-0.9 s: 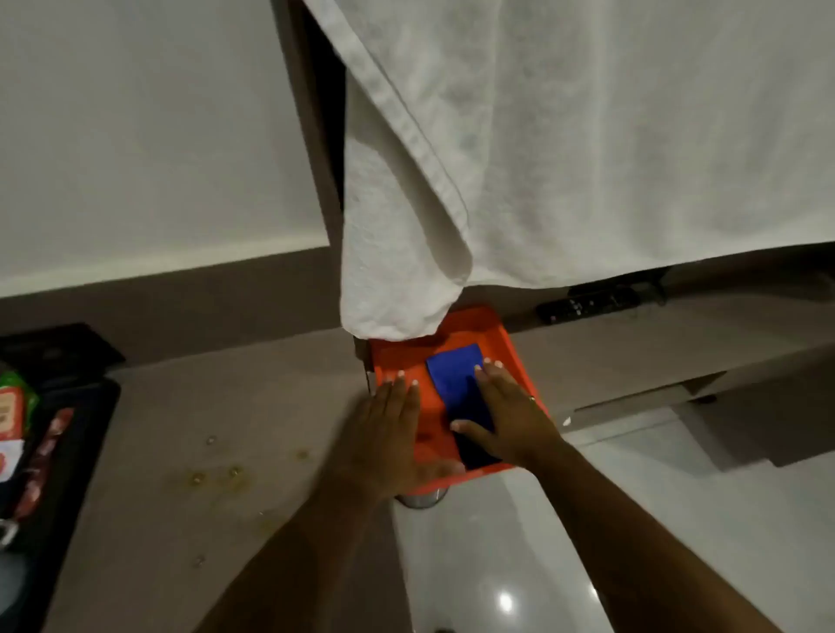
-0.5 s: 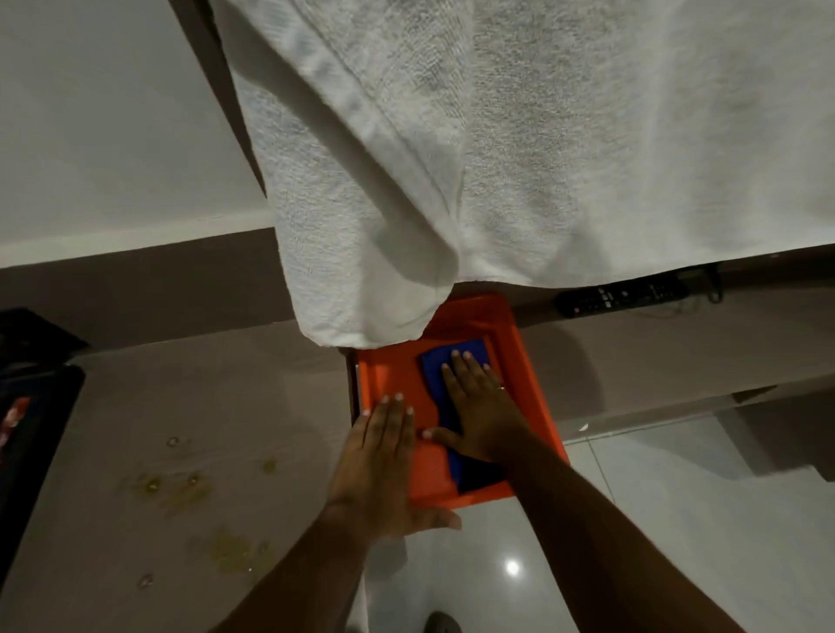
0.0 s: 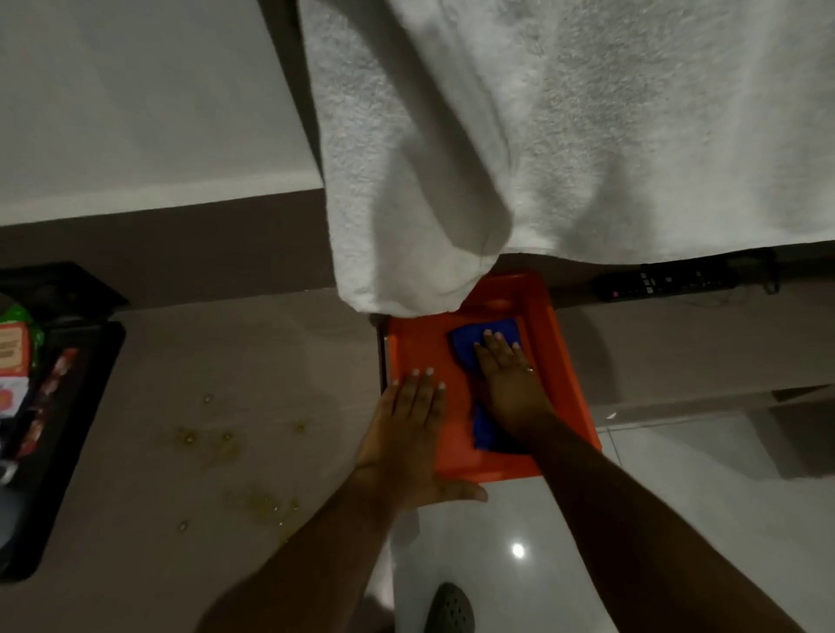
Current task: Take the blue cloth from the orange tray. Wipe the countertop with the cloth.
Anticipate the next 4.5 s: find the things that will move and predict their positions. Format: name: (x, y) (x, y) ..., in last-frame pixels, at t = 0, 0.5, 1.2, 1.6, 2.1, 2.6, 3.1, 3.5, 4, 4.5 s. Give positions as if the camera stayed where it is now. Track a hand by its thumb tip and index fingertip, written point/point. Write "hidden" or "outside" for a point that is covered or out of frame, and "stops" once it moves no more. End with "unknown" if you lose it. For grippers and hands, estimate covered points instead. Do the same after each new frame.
blue cloth: (493, 385) (392, 461) (302, 499) (257, 590) (219, 563) (229, 525) (282, 494) (268, 590) (218, 496) (244, 363)
left hand: (484, 491)/(441, 377) (274, 586)/(227, 480) outside outside outside outside outside outside outside outside
right hand: (482, 372)/(480, 336) (384, 416)/(378, 389) (265, 496)/(304, 442) (229, 603)/(236, 521) (175, 565)/(197, 495) (187, 521)/(217, 458) (246, 484)/(296, 444) (236, 595)/(255, 515) (177, 501)/(197, 439) (207, 362)/(251, 329)

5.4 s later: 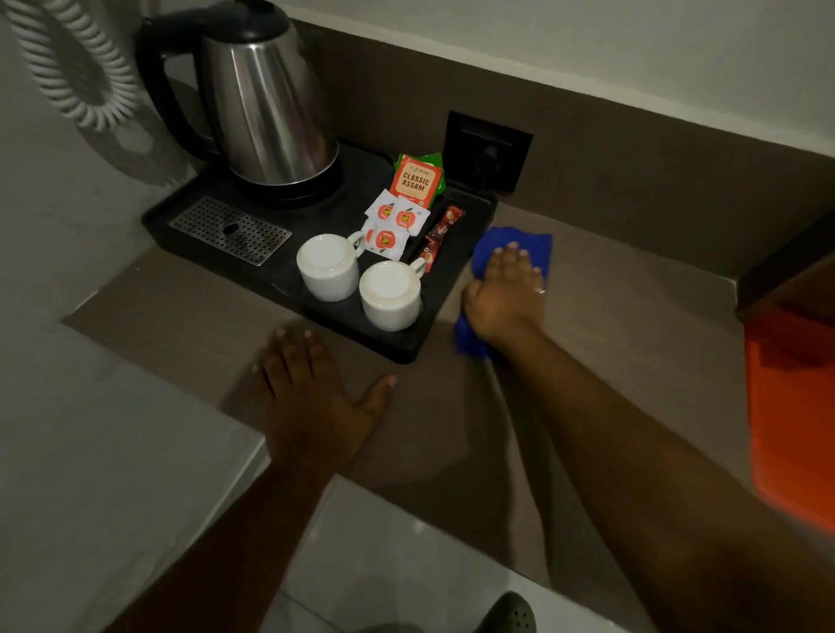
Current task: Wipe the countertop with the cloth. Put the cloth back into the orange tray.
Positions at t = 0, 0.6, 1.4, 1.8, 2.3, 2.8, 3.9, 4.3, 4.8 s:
blue cloth: (502, 290) (649, 436) (675, 521) (511, 470) (677, 407) (531, 380) (608, 370) (592, 447) (740, 455)
left hand: (387, 377)/(303, 338) (389, 379)/(305, 336) (392, 383)/(307, 337) (390, 382)/(302, 336) (390, 382)/(304, 340) (391, 380)/(313, 331) (392, 387)/(305, 342) (391, 405)/(317, 372) (631, 453)/(567, 348)
right hand: (475, 279)/(502, 248) (624, 416)/(678, 401) (642, 491)/(697, 468) (474, 467)/(499, 405) (637, 367)/(703, 367) (511, 389)/(516, 337) (573, 358)/(607, 321) (560, 428)/(602, 383) (782, 429)/(784, 379)

